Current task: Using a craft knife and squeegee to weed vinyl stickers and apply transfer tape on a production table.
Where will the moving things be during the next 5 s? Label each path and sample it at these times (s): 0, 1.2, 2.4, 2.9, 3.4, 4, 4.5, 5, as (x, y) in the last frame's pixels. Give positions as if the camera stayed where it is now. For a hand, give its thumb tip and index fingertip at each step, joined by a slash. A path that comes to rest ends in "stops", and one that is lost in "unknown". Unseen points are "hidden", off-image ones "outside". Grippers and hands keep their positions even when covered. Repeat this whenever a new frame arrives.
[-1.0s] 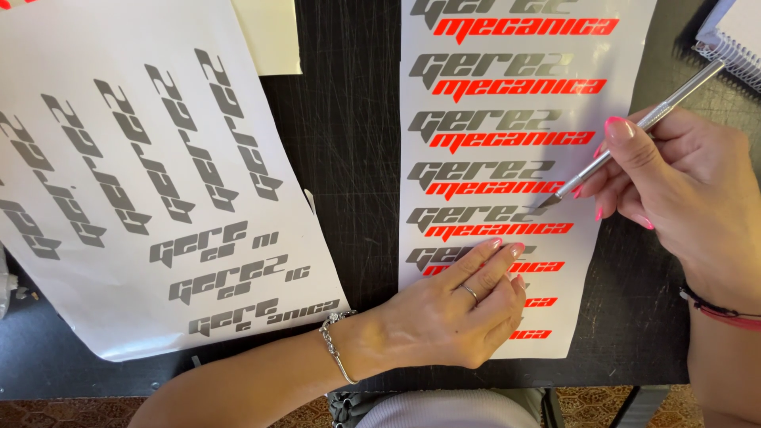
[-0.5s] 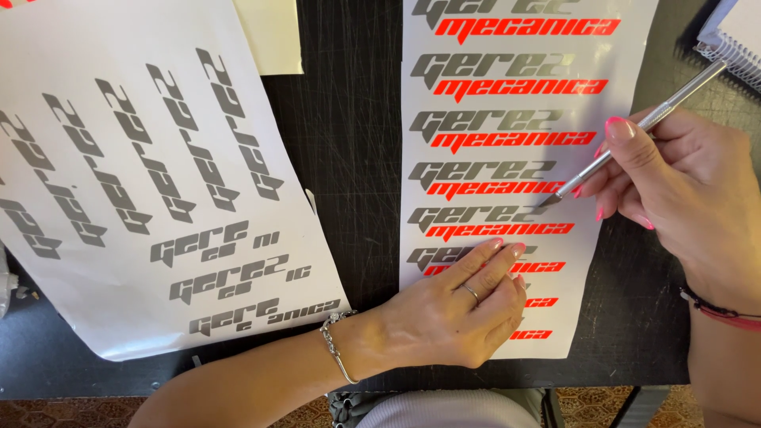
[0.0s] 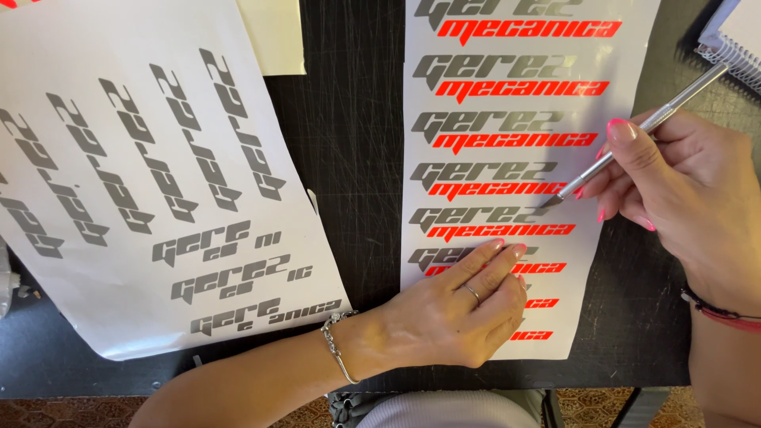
silver craft knife: (631, 137) (630, 138) (629, 139) (655, 130) (738, 299) (684, 258) (647, 230) (669, 217)
left hand: (522, 304)/(518, 289) (522, 288)/(515, 285) (529, 283)/(535, 266) (523, 278)/(535, 269) (517, 298)/(520, 282) (539, 286)/(540, 280) (538, 276)/(543, 274) (543, 287)/(543, 284)
right hand: (612, 120)/(606, 156) (612, 120)/(607, 154) (610, 123)/(604, 155) (636, 115)/(630, 146) (735, 282)/(738, 292) (604, 249)/(596, 237) (630, 252)/(629, 244) (642, 250)/(638, 249)

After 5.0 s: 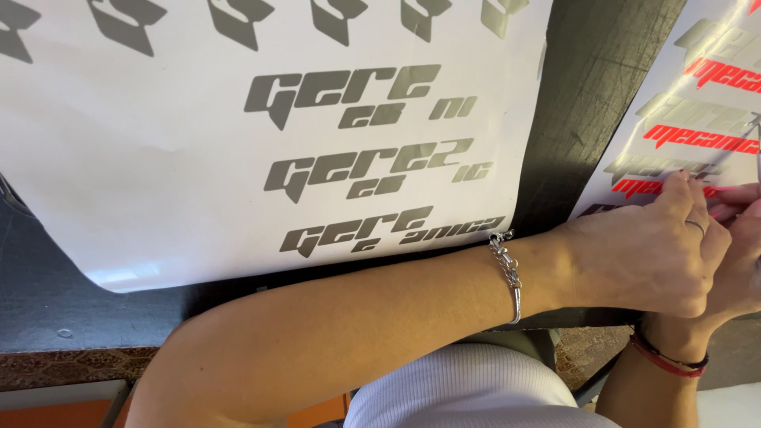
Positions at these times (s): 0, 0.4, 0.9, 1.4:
silver craft knife: (759, 176) outside (751, 224) (759, 228)
right hand: (719, 206)/(708, 205) (713, 203)/(700, 206) (713, 209)/(691, 221) outside/(717, 216)

